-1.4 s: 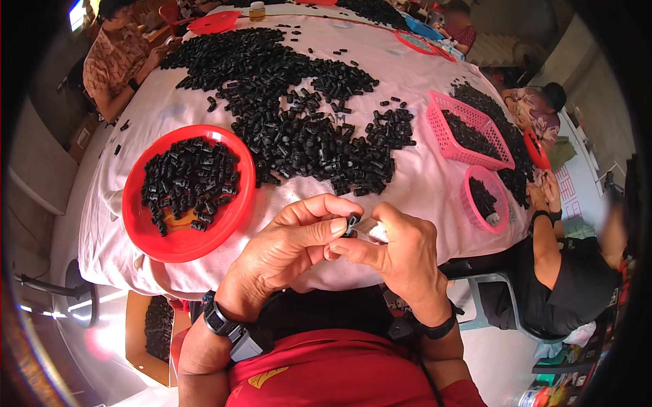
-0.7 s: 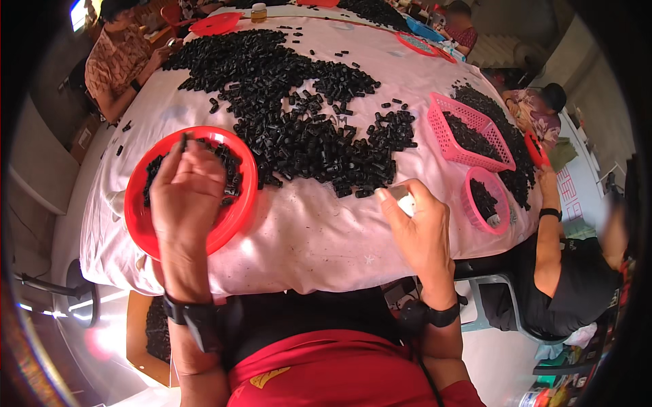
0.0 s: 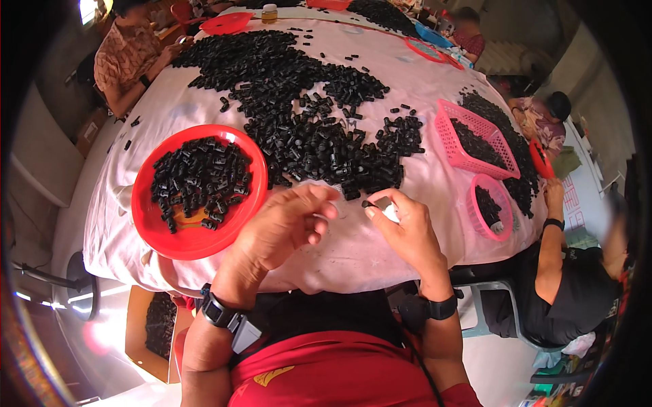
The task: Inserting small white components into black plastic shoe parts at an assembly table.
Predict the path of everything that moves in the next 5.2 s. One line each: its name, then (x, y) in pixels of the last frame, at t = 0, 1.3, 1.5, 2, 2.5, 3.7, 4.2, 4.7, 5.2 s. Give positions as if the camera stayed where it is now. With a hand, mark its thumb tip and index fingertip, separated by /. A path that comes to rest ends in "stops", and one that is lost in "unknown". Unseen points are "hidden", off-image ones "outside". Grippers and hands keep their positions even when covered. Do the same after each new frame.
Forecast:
small black plastic part: (368, 205) (364, 222) (363, 226) (360, 225) (346, 206) hidden hidden (329, 215) (329, 215)
white-handled trimming knife: (390, 213) (408, 231) (409, 232) (406, 220) (380, 194) hidden hidden (370, 222) (370, 222)
left hand: (319, 189)/(334, 197) (349, 219)/(360, 213) (351, 220)/(367, 218) (349, 223)/(367, 218) (346, 215)/(347, 212) (359, 235)/(366, 221) (429, 298)/(437, 284) (362, 281)/(354, 273) (422, 297)/(434, 282)
right hand: (373, 211)/(378, 200) (376, 226)/(368, 207) (374, 229)/(366, 209) (377, 221)/(381, 194) (382, 201)/(381, 186) (329, 222)/(327, 204) (341, 216)/(352, 216) (426, 340)/(435, 332) (416, 304)/(419, 303)

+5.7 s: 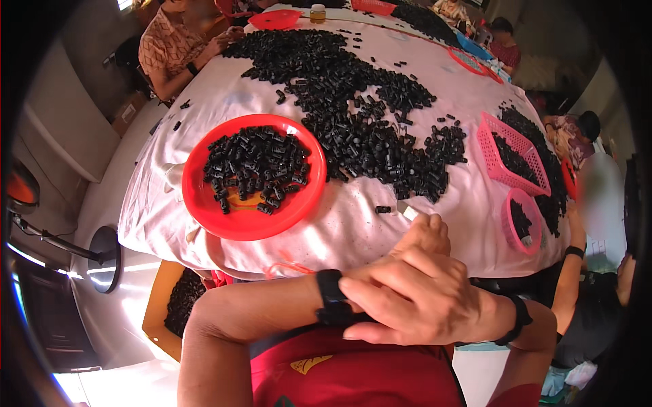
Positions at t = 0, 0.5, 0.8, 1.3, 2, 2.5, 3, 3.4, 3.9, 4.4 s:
black strap with wired camera: (332, 298) (349, 303) (356, 262) (388, 222) (411, 182) (415, 196) (446, 164) (424, 221) (436, 220) (448, 225)
left hand: (423, 243)/(423, 237) (422, 283)/(423, 277) (431, 207)/(428, 205) (438, 157)/(427, 158) (403, 128)/(405, 125) (432, 199)/(425, 174) unknown
right hand: (362, 314)/(364, 291) (380, 220)/(387, 221) (375, 293)/(405, 250) (400, 234)/(398, 202) (423, 180)/(427, 160) (432, 193)/(431, 161) (453, 161)/(453, 135) (430, 217)/(431, 197) (442, 219)/(443, 195) (453, 224)/(456, 200)

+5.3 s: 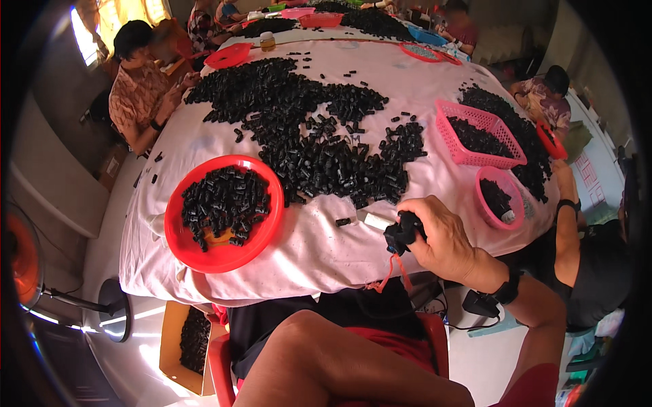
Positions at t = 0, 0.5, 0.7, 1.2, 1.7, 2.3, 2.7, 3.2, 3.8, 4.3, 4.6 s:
black strap with wired camera: (402, 233) (403, 237) (402, 235) (400, 238) (401, 248) (396, 249) (397, 251) stops
left hand: (473, 403)/(467, 399) (474, 396)/(468, 392) (474, 398)/(468, 394) (472, 391)/(465, 387) (468, 391)/(460, 386) (464, 391)/(456, 387) (463, 392)/(455, 388) (464, 392)/(455, 387) (466, 389)/(457, 385) stops
right hand: (409, 228)/(407, 208) (410, 233)/(405, 215) (409, 232)/(405, 214) (407, 233)/(402, 215) (408, 242)/(404, 224) (403, 245)/(399, 226) (405, 245)/(401, 226) stops

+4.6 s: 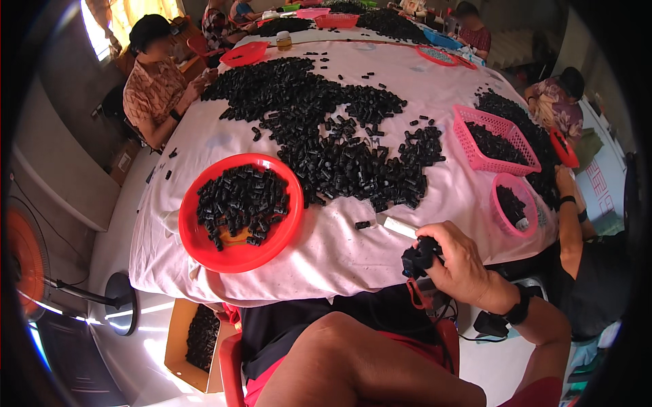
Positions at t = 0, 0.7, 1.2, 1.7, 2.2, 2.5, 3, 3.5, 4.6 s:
black strap with wired camera: (420, 256) (428, 251) (425, 256) (427, 257) (425, 257) (427, 260) (424, 258) (429, 242) (402, 231)
left hand: (475, 392)/(465, 387) (477, 391)/(467, 386) (474, 387)/(463, 382) (479, 386)/(467, 382) (478, 384)/(466, 380) (477, 382)/(466, 378) (483, 381)/(471, 377) (486, 373)/(473, 369) (388, 217)/(383, 192)
right hand: (425, 252)/(423, 235) (433, 247)/(433, 228) (429, 251)/(429, 233) (433, 251)/(431, 233) (432, 253)/(431, 235) (432, 255)/(430, 238) (431, 254)/(429, 236) (440, 239)/(437, 220) (410, 234)/(417, 223)

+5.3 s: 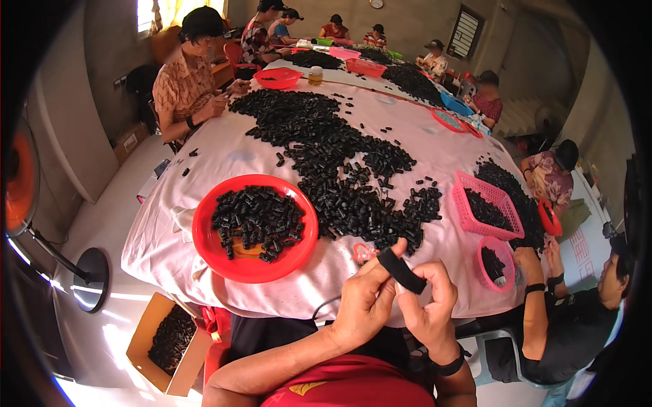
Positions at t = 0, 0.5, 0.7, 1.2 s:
left hand: (393, 277)/(407, 261) (389, 282)/(412, 252) (407, 296)/(426, 247) (422, 263)/(421, 223)
right hand: (400, 287)/(413, 279) (393, 316)/(403, 307) (394, 314)/(400, 300) (401, 317)/(407, 302)

